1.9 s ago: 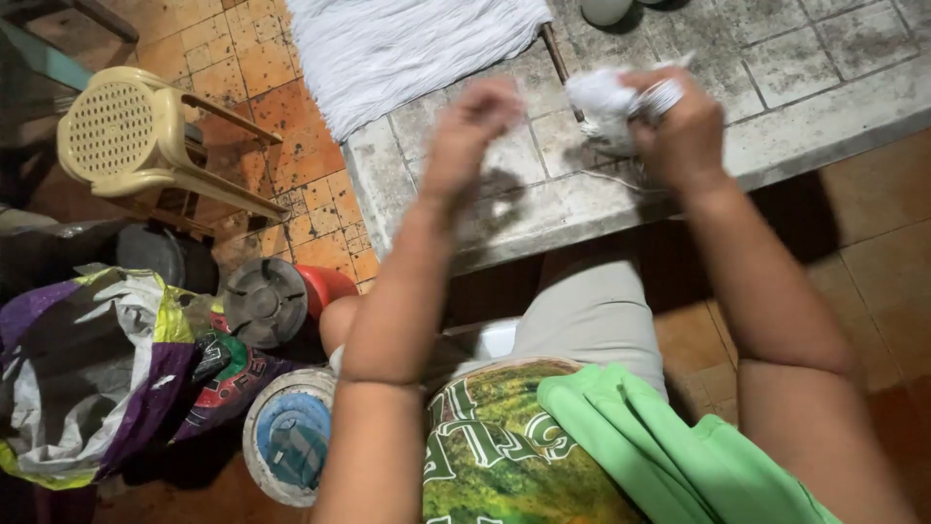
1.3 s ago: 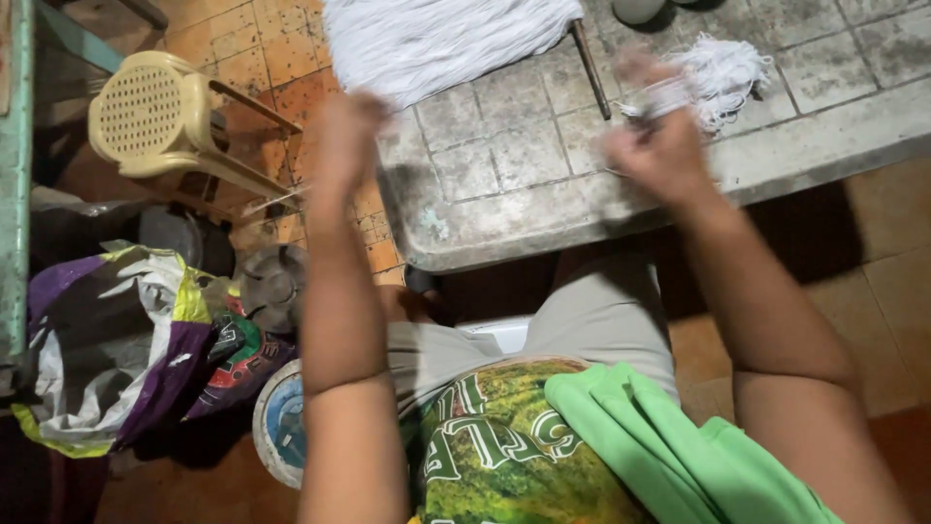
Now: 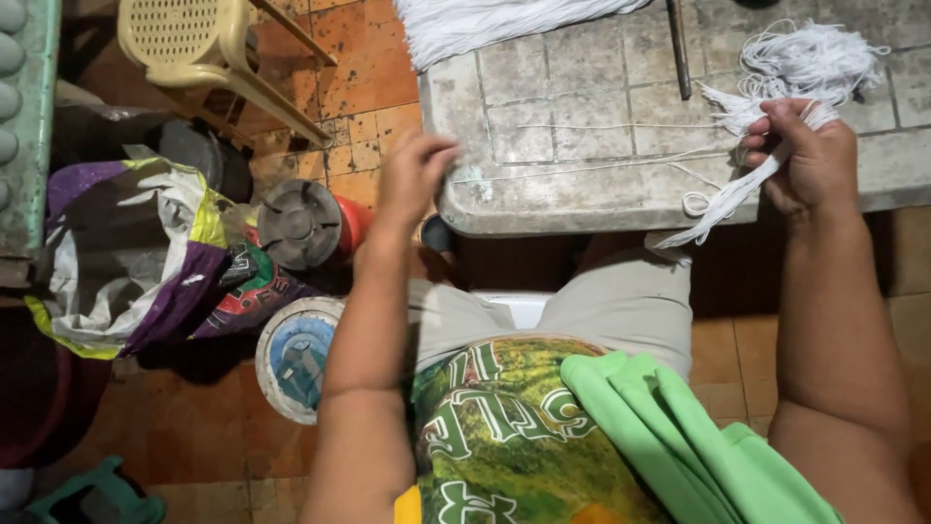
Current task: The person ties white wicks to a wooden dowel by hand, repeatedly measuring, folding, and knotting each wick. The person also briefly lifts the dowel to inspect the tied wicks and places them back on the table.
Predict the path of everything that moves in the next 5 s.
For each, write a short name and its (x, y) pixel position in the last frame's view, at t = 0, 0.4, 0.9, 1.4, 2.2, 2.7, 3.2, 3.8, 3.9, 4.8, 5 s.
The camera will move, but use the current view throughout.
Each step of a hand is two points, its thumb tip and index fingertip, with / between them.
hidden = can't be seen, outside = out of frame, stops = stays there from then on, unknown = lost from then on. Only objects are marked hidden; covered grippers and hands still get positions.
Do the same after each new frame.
bundle of looped white wicks: (756, 178) (752, 183) (747, 187) (688, 142) (791, 191) (793, 189) (797, 187) (738, 176) (699, 186) (688, 160) (699, 161)
white wick strand: (611, 125) (609, 129) (597, 161) (587, 159) (613, 107) (606, 101) (608, 100) (647, 112) (597, 94) (629, 144) (638, 148)
left hand: (456, 151)/(458, 147) (523, 126)/(512, 126) (460, 173)/(459, 180) (564, 165)/(562, 116) (493, 48)/(487, 48) (509, 74)/(503, 75) (500, 56)/(499, 50) (635, 105)/(650, 67) (673, 172)/(691, 127) (628, 141)/(626, 130) (632, 147)/(635, 142)
right hand: (763, 105)/(773, 111) (796, 99)/(798, 109) (786, 110)/(789, 119) (644, 168)/(638, 172) (812, 135)/(825, 139) (811, 132)/(828, 138) (824, 127)/(825, 139) (706, 160)/(703, 160) (655, 170)/(663, 172) (638, 156)/(641, 151) (646, 149)/(648, 147)

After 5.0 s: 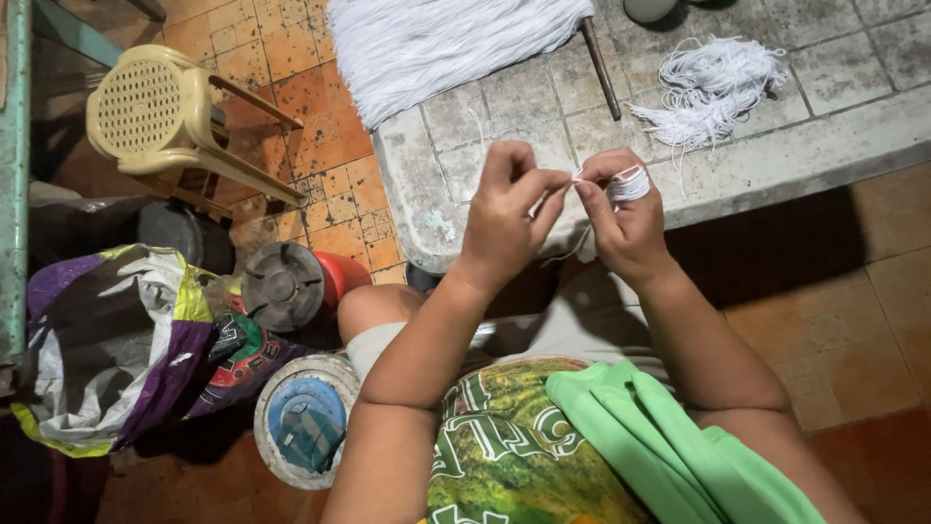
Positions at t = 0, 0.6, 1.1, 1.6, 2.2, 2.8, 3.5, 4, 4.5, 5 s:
tangled pile of white wicks: (716, 84) (716, 84) (716, 84) (678, 91) (648, 101) (737, 98) stops
bundle of looped white wicks: (627, 185) (650, 177) (726, 192) (735, 68) (722, 96) (615, 127) (691, 183) (687, 196) (686, 200) (723, 196)
white wick strand: (573, 179) (583, 181) (668, 163) hidden hidden hidden hidden hidden hidden hidden
left hand: (564, 181)/(565, 176) (573, 183)/(570, 171) (597, 183)/(605, 162) (571, 156)/(574, 145) (483, 105)/(492, 113) (459, 112)/(475, 116) (398, 162)/(402, 160) (400, 221)/(400, 212) (442, 146)/(438, 151) (457, 146)/(430, 139)
right hand: (578, 181)/(580, 178) (603, 169)/(601, 179) (837, 95)/(847, 62) (705, 97)/(707, 69) (692, 87)/(691, 80) (571, 170)/(574, 108) (686, 122)/(693, 129) (698, 105)/(707, 113) (697, 110)/(708, 116) (774, 109)/(765, 116)

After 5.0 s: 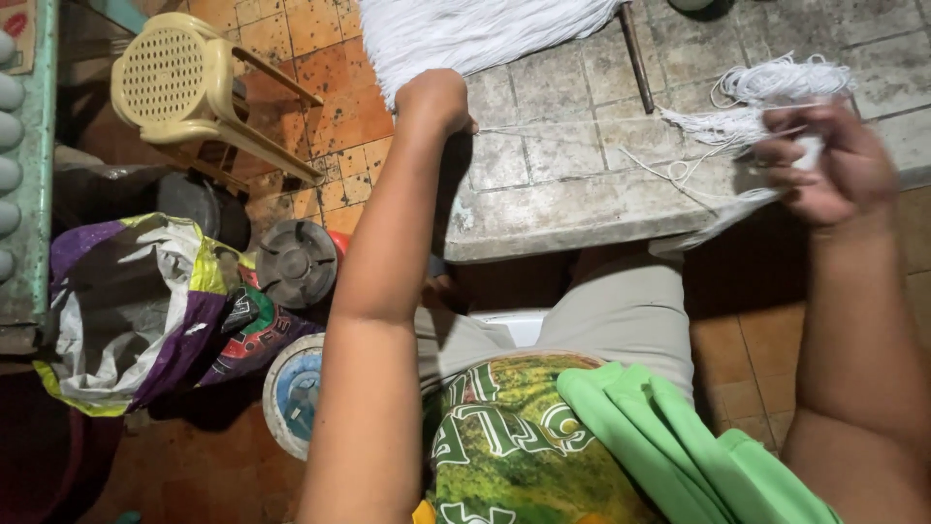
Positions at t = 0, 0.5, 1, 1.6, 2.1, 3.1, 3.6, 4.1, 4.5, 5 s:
tangled pile of white wicks: (771, 90) (771, 90) (771, 90) (771, 90) (771, 90) (771, 90) (808, 81) (794, 93) (797, 93) (775, 42)
bundle of looped white wicks: (756, 198) (676, 178) (660, 167) (636, 147) (653, 136) outside (906, 70) (859, 76) (867, 71) (842, 20)
white wick strand: (567, 124) (603, 141) (600, 161) (582, 144) (589, 132) outside hidden hidden hidden hidden
white wick strand: hidden hidden hidden hidden hidden hidden hidden hidden (683, 49) (663, 43)
left hand: (479, 130)/(451, 122) (568, 100)/(590, 93) (600, 165)/(599, 152) (576, 143)/(576, 133) (588, 132)/(584, 126) (751, 76)/(752, 70) (793, 70)/(774, 68) (742, 21)/(738, 24) (589, 50)/(583, 62) (551, 47)/(548, 58)
right hand: (821, 107)/(810, 114) (648, 169)/(654, 157) (610, 158)/(609, 159) (591, 144)/(594, 145) (600, 128)/(600, 128) outside (829, 88)/(865, 41) (817, 87)/(835, 53) (835, 87)/(823, 58) (789, 44)/(815, 16)

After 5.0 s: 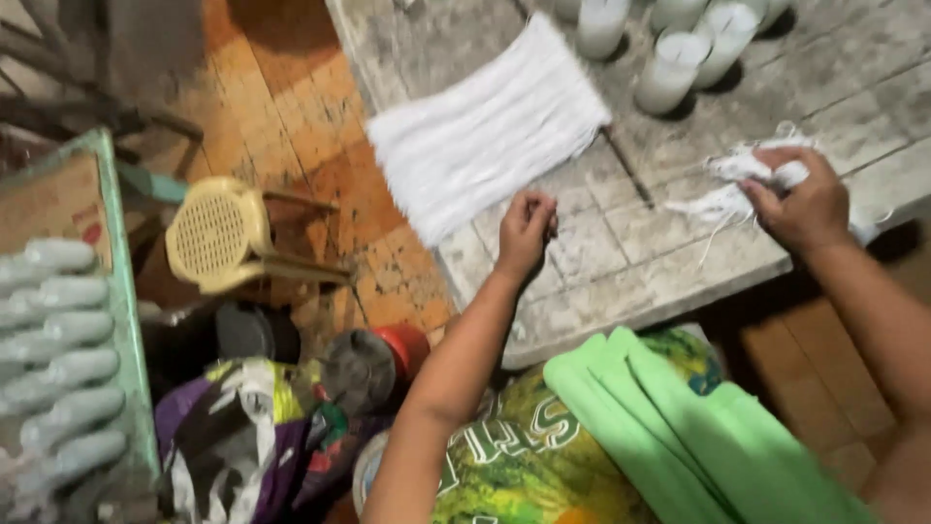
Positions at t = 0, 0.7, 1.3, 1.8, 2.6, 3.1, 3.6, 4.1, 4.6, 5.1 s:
tangled pile of white wicks: (736, 180) (746, 208) (740, 209) (765, 191) stops
bundle of looped white wicks: (788, 175) (804, 205) (801, 202) (751, 198) (713, 256) (706, 255) (712, 257) (791, 226) (664, 211) (606, 219)
white wick strand: (644, 204) (621, 195) (606, 192) (300, 273) (588, 209) (588, 209) (601, 205) (642, 166) (609, 211) (615, 166)
left hand: (549, 207)/(547, 213) (549, 191)/(550, 195) (472, 188)/(481, 196) (391, 227)/(407, 214) (457, 217)/(456, 211) (468, 258)/(461, 257) (503, 208)/(498, 207) (489, 206)/(482, 204) (626, 229)/(620, 198) (614, 161)/(612, 160)
right hand: (748, 190)/(766, 169) (781, 208)/(774, 195) (784, 207)/(779, 194) (696, 217)/(715, 178) (724, 191)/(738, 197) (721, 191)/(729, 197) (724, 192)/(731, 198) (836, 126)/(845, 135) (615, 209)/(617, 206) (586, 160)/(584, 163)

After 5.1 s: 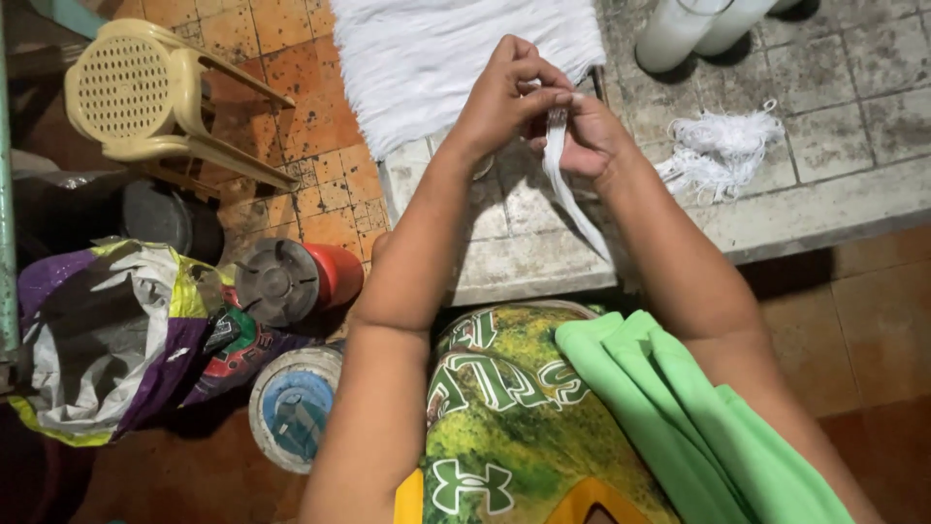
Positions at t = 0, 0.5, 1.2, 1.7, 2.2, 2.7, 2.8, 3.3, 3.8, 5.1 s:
tangled pile of white wicks: (722, 150) (722, 150) (722, 150) (722, 150) (722, 150) (722, 150) (722, 150) (649, 119) (622, 114) (676, 121)
bundle of looped white wicks: (556, 160) (553, 145) (585, 83) (586, 78) (566, 122) (828, 131) (883, 141) (708, 124) (679, 122) (641, 123)
white wick strand: (570, 99) (557, 81) (541, 80) (536, 81) (548, 91) (644, 102) hidden hidden hidden hidden
white wick strand: hidden hidden hidden hidden hidden hidden hidden hidden (563, 117) (595, 135)
left hand: (568, 91)/(566, 90) (550, 77)/(548, 77) (536, 85)/(536, 77) (536, 86)/(532, 86) (545, 93)/(545, 80) (561, 103)/(564, 89) (556, 96)/(558, 85) (566, 103)/(571, 101) (543, 114)/(536, 123) (585, 149)/(593, 135)
right hand: (541, 89)/(538, 93) (551, 64)/(549, 56) (560, 81)/(553, 57) (545, 78)/(542, 76) (564, 78)/(548, 45) (892, 156)/outside outside (674, 138)/(672, 113) (641, 125)/(644, 111) (602, 138)/(602, 141)

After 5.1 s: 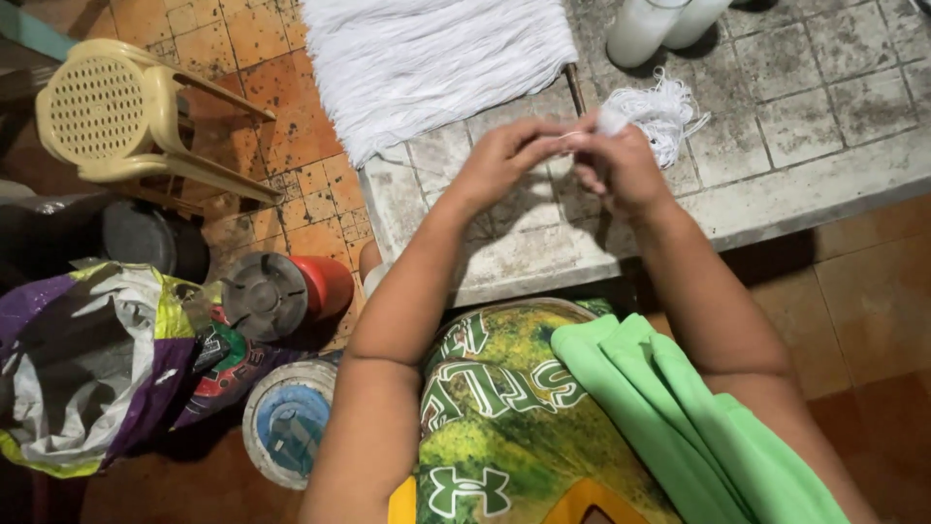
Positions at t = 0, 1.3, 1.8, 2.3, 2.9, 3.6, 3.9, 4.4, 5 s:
bundle of looped white wicks: (608, 122) (659, 193) (666, 193) (699, 170) (622, 101) (603, 87) (614, 86) (632, 85) (574, 140)
white wick strand: (564, 137) (511, 146) (495, 155) (494, 159) (438, 159) (546, 87) (553, 87) (555, 91) (552, 107)
left hand: (555, 151)/(562, 137) (438, 141)/(436, 146) (418, 146)/(414, 156) (399, 143)/(404, 155) (585, 115)/(598, 66) (539, 86)/(535, 82) (550, 96)/(545, 92) (553, 99)/(546, 100) (557, 100)/(557, 97)
right hand: (572, 139)/(572, 143) (711, 122)/(703, 132) (723, 122)/(716, 130) (752, 94)/(745, 97) (570, 104)/(570, 87) (551, 91)/(558, 92) (563, 85)/(564, 91) (562, 89)/(569, 91) (531, 190)/(537, 71)

